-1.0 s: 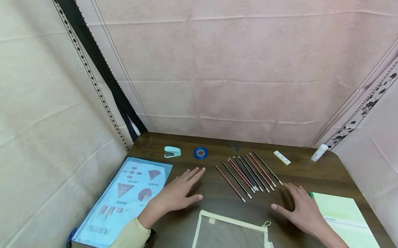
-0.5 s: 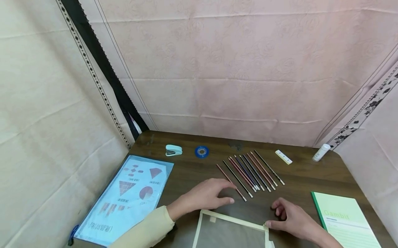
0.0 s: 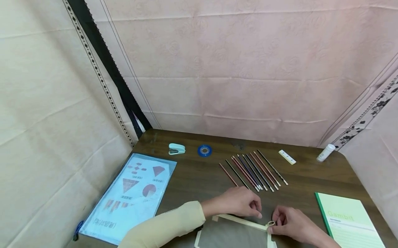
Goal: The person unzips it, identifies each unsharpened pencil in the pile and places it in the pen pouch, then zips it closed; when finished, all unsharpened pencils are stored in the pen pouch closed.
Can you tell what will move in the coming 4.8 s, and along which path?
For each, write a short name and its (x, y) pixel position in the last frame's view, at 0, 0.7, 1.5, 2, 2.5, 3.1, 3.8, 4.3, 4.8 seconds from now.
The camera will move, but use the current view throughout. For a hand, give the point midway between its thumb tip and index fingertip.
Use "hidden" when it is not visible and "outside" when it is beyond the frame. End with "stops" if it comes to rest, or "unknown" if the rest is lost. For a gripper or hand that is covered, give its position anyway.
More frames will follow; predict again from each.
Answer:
mesh zipper pen pouch: (235, 237) (234, 240) (235, 233) (230, 221) (226, 217) (223, 213) (227, 210) stops
left hand: (259, 215) (269, 228) (267, 213) (255, 200) (246, 197) (240, 195) (234, 192) (225, 190) (213, 186)
right hand: (271, 225) (270, 225) (266, 219) (261, 208) (257, 206) (254, 205) (258, 204) stops

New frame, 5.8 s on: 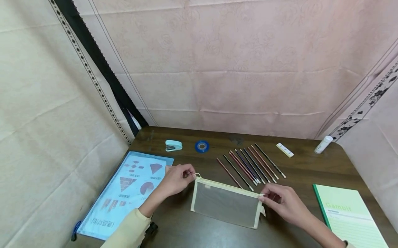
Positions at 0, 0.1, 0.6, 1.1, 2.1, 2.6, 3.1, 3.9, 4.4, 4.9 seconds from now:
mesh zipper pen pouch: (226, 203) (225, 203) (222, 199) (222, 193) (219, 190) (218, 189) (212, 191) (211, 194) stops
left hand: (194, 176) (193, 176) (185, 169) (186, 165) (207, 182) (212, 181) (209, 180) (210, 183) stops
right hand: (259, 199) (258, 199) (255, 199) (254, 196) (244, 207) (240, 207) (236, 204) (232, 170) (227, 171) (225, 174)

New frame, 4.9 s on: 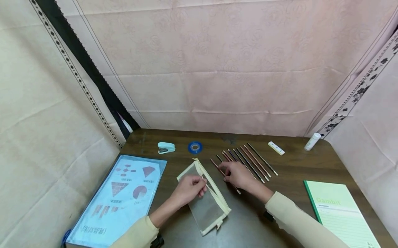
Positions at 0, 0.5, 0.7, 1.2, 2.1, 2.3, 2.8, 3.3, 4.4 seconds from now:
red unsharpened pencil: (225, 176) (225, 177) (225, 177) (224, 177) (221, 174) (219, 173) (210, 181) (210, 182) hidden
right hand: (219, 174) (219, 174) (219, 174) (219, 174) (217, 171) (215, 171) (209, 181) (208, 183) (228, 172)

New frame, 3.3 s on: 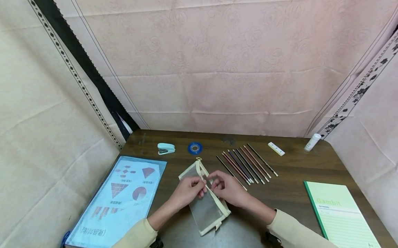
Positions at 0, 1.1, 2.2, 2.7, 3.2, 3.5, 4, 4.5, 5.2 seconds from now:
dark unsharpened pencil: (231, 173) (231, 173) (231, 173) (232, 174) (230, 173) (226, 168) (218, 176) (215, 183) (214, 184)
right hand: (208, 184) (228, 172) (228, 175) (229, 175) (227, 173) (224, 170) (217, 178) (214, 184) (215, 187)

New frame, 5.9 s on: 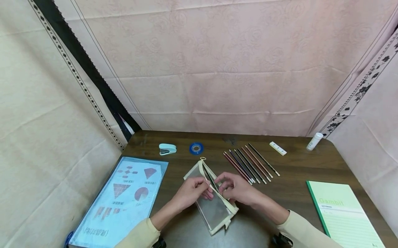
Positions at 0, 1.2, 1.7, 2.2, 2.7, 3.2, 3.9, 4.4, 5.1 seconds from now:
red unsharpened pencil: (256, 164) (256, 164) (256, 164) (256, 164) (256, 164) (256, 164) (256, 164) (254, 160) (243, 162)
right hand: (217, 189) (235, 165) (247, 154) (252, 156) (253, 159) (252, 160) (252, 161) (251, 158) (242, 155)

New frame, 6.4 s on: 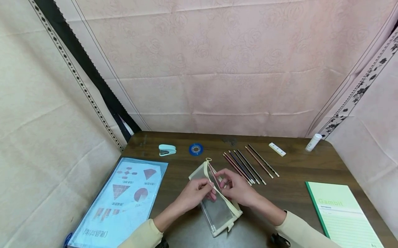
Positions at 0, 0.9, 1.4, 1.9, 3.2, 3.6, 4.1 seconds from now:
right hand: (216, 184) (225, 173) (243, 157) (254, 152) (250, 162) (249, 166) (249, 167)

